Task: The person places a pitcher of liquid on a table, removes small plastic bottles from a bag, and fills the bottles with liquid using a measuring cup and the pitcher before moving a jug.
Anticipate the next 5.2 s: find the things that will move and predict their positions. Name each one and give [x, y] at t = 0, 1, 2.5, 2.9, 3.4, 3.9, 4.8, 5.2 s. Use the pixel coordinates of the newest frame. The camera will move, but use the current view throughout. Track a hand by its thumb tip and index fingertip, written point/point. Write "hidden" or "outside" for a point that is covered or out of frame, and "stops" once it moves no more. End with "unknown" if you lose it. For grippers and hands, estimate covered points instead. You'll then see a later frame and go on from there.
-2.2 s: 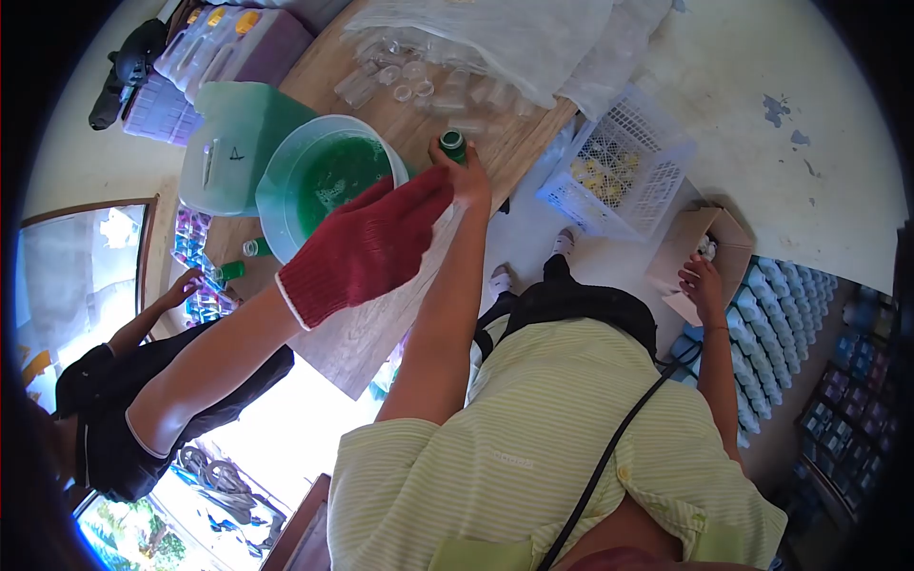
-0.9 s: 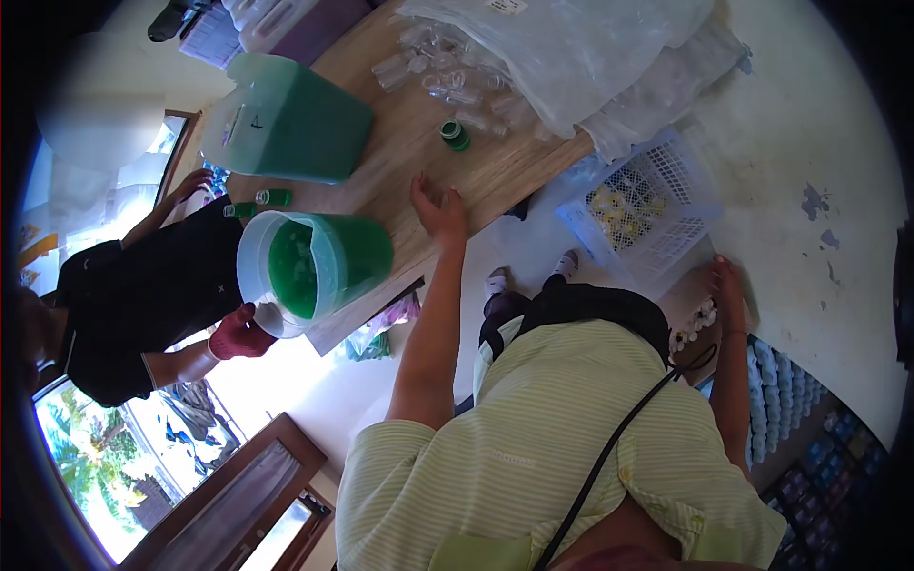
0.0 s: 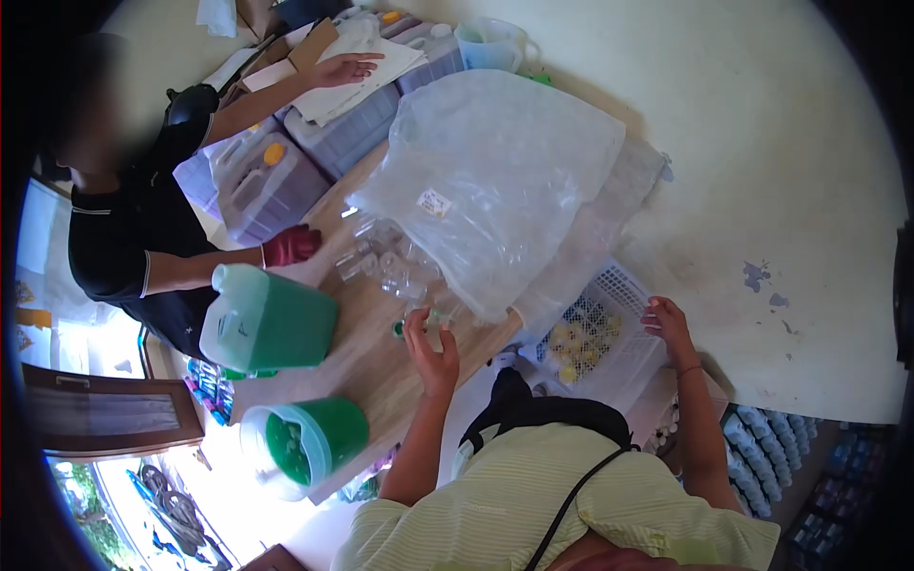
small bottle of green liquid: [400, 330] hidden [404, 331] [368, 333] stops
small empty clear bottle: [427, 318] [427, 318] [427, 318] [427, 318] [427, 318] [430, 320] [439, 355] [446, 362]
left hand: [441, 327]/[426, 309] [509, 170]/[504, 145] [418, 336]/[390, 323] [383, 333]/[354, 326] [410, 363]/[380, 348] [425, 337]/[420, 313] [428, 365]/[445, 347] [438, 372]/[447, 355]
right hand: [655, 301]/[649, 302] [677, 322]/[672, 327] [517, 359]/[516, 346] [457, 352]/[454, 323] [548, 353]/[546, 343] [650, 377]/[649, 373] [650, 378]/[648, 371] [657, 386]/[654, 378]

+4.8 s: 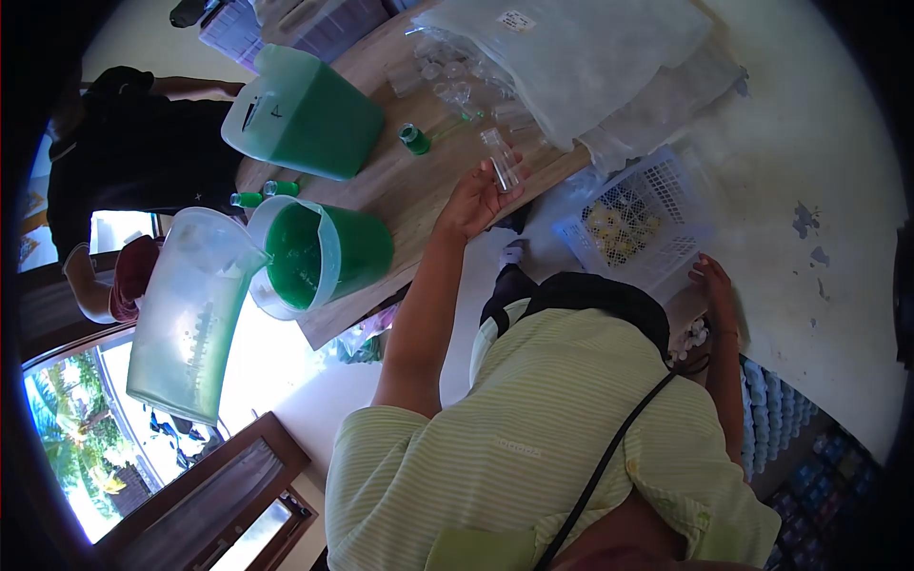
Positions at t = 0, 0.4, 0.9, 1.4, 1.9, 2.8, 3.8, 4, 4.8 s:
small empty clear bottle: [500, 160] [506, 169] [445, 146] stops
left hand: [488, 162]/[509, 152] [498, 174]/[508, 162] [460, 154]/[433, 139] [454, 225]/[438, 206] [441, 272]/[431, 255] [432, 259]/[437, 243] [377, 311]/[381, 299] [379, 308]/[383, 296] [412, 289]/[419, 273]
right hand: [704, 260]/[700, 255] [708, 272]/[703, 266] [718, 285]/[714, 279] [718, 289]/[714, 283] [713, 275]/[710, 268] [680, 288]/[678, 281] [633, 348]/[631, 346] [611, 374]/[607, 375] [583, 392]/[578, 392]

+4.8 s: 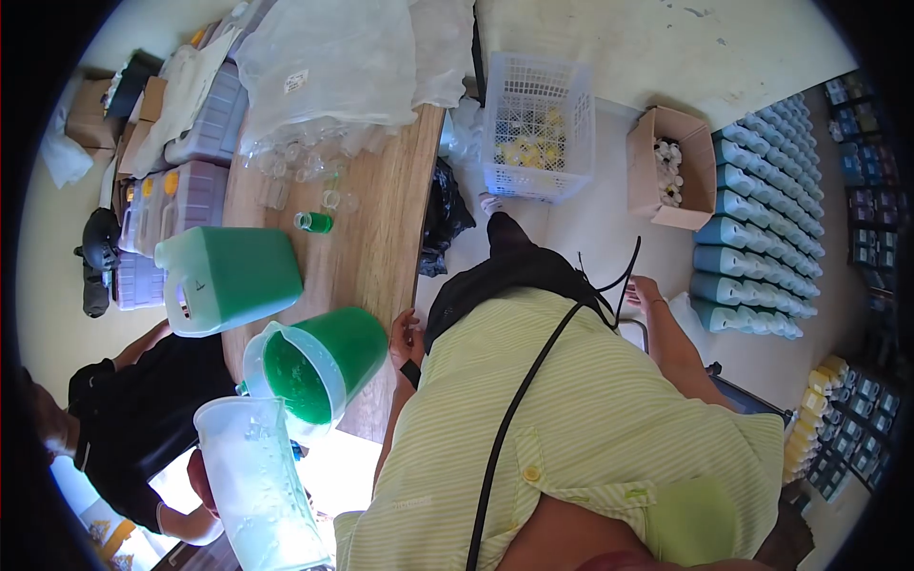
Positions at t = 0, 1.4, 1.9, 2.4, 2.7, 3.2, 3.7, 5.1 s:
green-filled jug with black mark: [228, 278] [228, 278] [228, 278] [233, 271] [233, 285] [193, 211] [380, 2] [584, 117]
left hand: [416, 328]/[409, 311] [394, 167]/[368, 153] [366, 106]/[330, 122] [176, 252]/[145, 268] [186, 288]/[186, 294] [142, 191]/[138, 195] outside [623, 83]/[626, 75]
right hand: [629, 276]/[627, 281] [556, 80]/[553, 84] [390, 111]/[381, 106] [460, 39]/[453, 37] [538, 38]/[534, 40] [569, 109]/[567, 108] [650, 188]/[647, 183] [693, 284]/[688, 282]

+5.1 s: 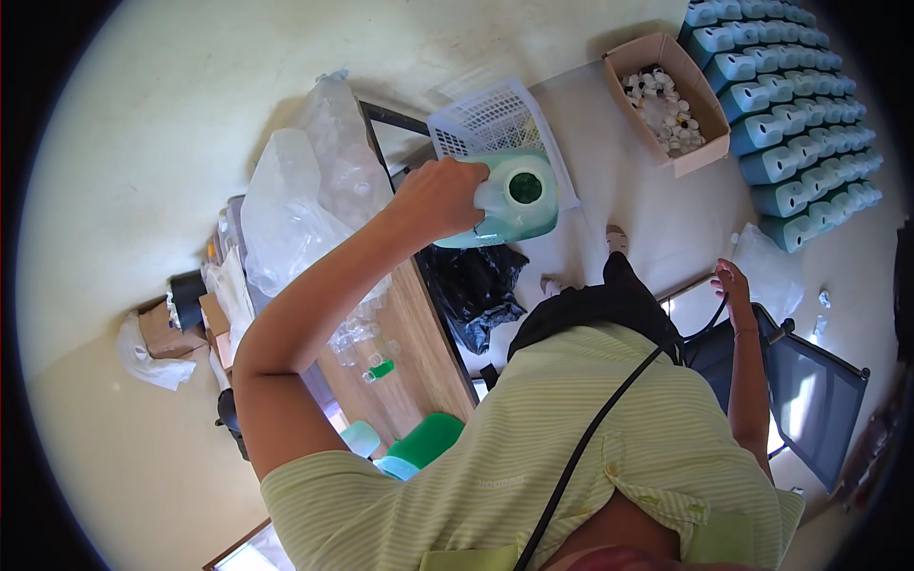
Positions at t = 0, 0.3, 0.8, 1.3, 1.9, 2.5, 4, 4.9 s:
green-filled jug with black mark: [503, 198] [501, 218] [506, 253] [507, 279] [511, 282] [511, 275] [720, 185] [735, 183]
left hand: [469, 211]/[471, 191] [471, 231]/[472, 214] [493, 266]/[485, 257] [500, 290]/[494, 291] [502, 296]/[493, 297] [501, 295]/[491, 287] [731, 197]/[725, 189] [711, 194]/[711, 181]
right hand: [720, 268]/[718, 262] [719, 269]/[717, 262] [722, 281]/[718, 281] [703, 269]/[704, 271] [686, 288]/[686, 288] [688, 319]/[683, 319] [766, 268]/[760, 275] [774, 268]/[768, 273]

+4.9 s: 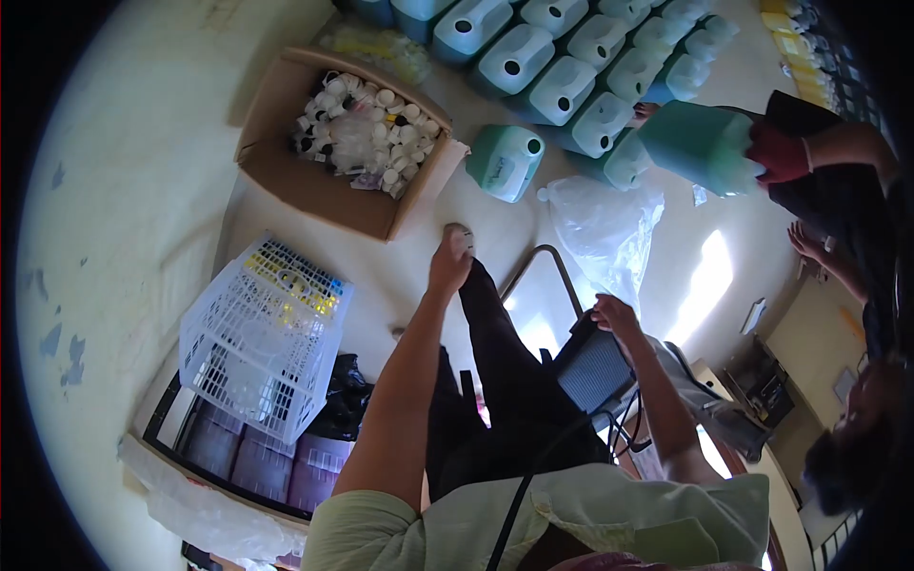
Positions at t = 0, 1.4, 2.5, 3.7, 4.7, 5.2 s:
green-filled plastic jug: [700, 147] [651, 217] [420, 350] [374, 371] [286, 206] [287, 202]
left hand: [466, 253]/[457, 230] [434, 483]/[426, 475] [465, 509]/[455, 506] [451, 516]/[451, 509] [454, 509]/[458, 502] [457, 548]/[464, 547]
right hand: [600, 302]/[596, 298] [709, 238]/[712, 220] [448, 400]/[437, 375] [373, 397]/[382, 396] [268, 234]/[273, 230] [251, 239]/[260, 228]

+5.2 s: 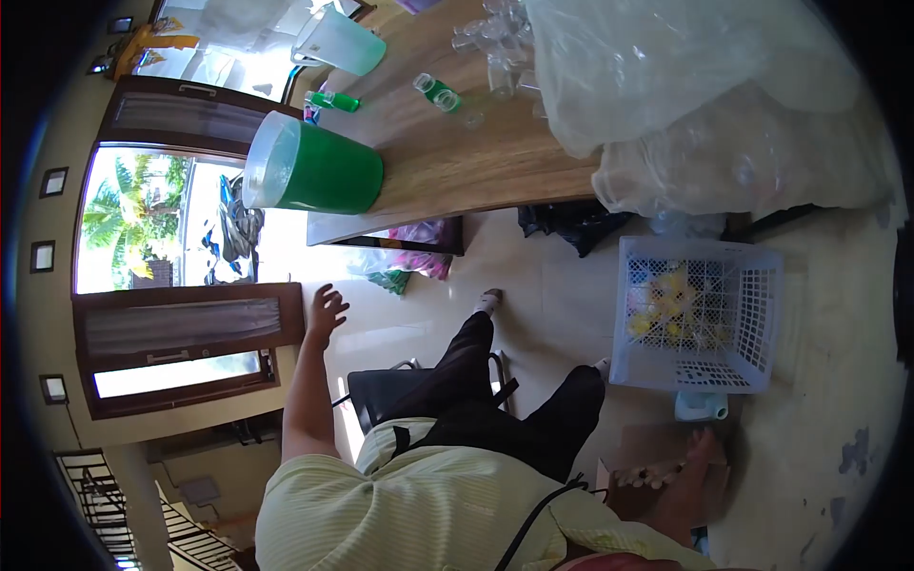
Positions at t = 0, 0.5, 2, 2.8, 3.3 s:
large pitcher of green liquid: [314, 168] [302, 161] [321, 134] stops
translucent measuring pitcher: [343, 43] [343, 43] [343, 43] outside outside
left hand: [341, 297]/[333, 287] [274, 196]/[280, 181] [290, 70]/[285, 58] outside outside
right hand: [710, 427]/[706, 426] [565, 267]/[581, 256] [400, 89]/[397, 56] [411, 258]/[432, 240] [398, 266]/[422, 254]

